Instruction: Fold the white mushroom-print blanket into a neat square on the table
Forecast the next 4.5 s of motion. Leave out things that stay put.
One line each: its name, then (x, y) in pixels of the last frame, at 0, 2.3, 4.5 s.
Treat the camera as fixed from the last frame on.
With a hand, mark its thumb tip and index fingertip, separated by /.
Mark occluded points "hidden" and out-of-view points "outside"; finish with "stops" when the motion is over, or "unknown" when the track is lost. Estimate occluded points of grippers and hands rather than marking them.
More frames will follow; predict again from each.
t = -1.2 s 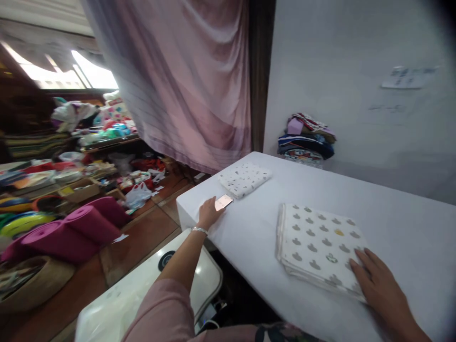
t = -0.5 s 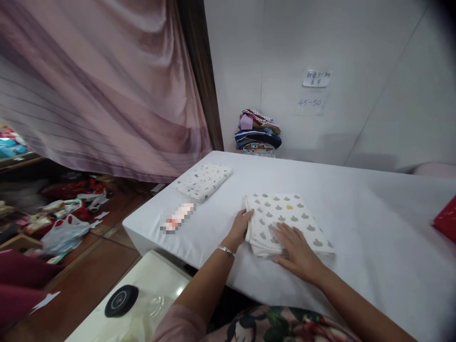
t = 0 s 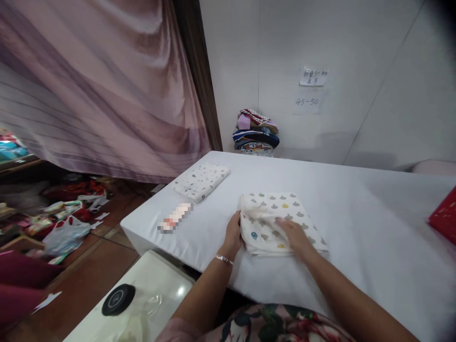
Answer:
white mushroom-print blanket: (279, 223) hidden (322, 233)
left hand: (241, 212)/(247, 211) (252, 162)/(249, 159) (283, 206)/(282, 205)

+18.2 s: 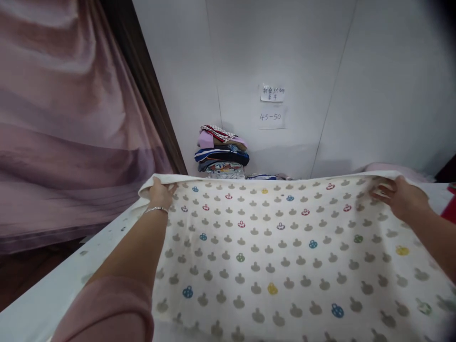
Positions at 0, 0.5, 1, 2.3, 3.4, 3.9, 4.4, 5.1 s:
white mushroom-print blanket: (285, 252) (263, 245) (261, 250) (281, 315) (268, 278) (269, 271) stops
left hand: (156, 177)/(161, 176) (216, 199)/(213, 194) (209, 314)/(224, 287) outside/(183, 323) (256, 202)/(257, 203) (258, 203)/(258, 204) (258, 204)/(259, 203) (257, 200)/(257, 199)

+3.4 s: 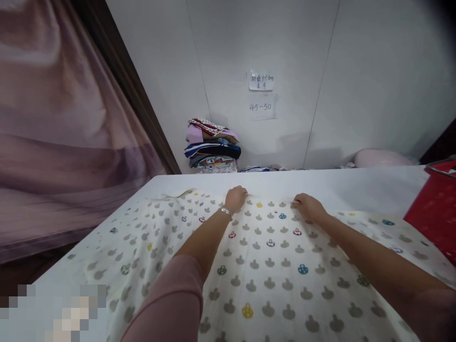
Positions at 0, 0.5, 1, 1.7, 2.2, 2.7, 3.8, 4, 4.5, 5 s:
white mushroom-print blanket: (260, 266) (261, 259) (262, 258) (259, 258) (257, 264) (268, 313) (239, 326) (242, 334) stops
left hand: (246, 195)/(247, 196) (249, 196)/(249, 196) (249, 197)/(249, 196) (247, 193)/(247, 192) (221, 194)/(225, 193) (156, 237)/(161, 233) outside outside outside outside
right hand: (295, 203)/(294, 205) (295, 200)/(295, 204) (294, 201)/(297, 203) (295, 204)/(297, 204) (308, 209)/(313, 209) (364, 267)/(373, 264) outside/(371, 321) outside outside outside

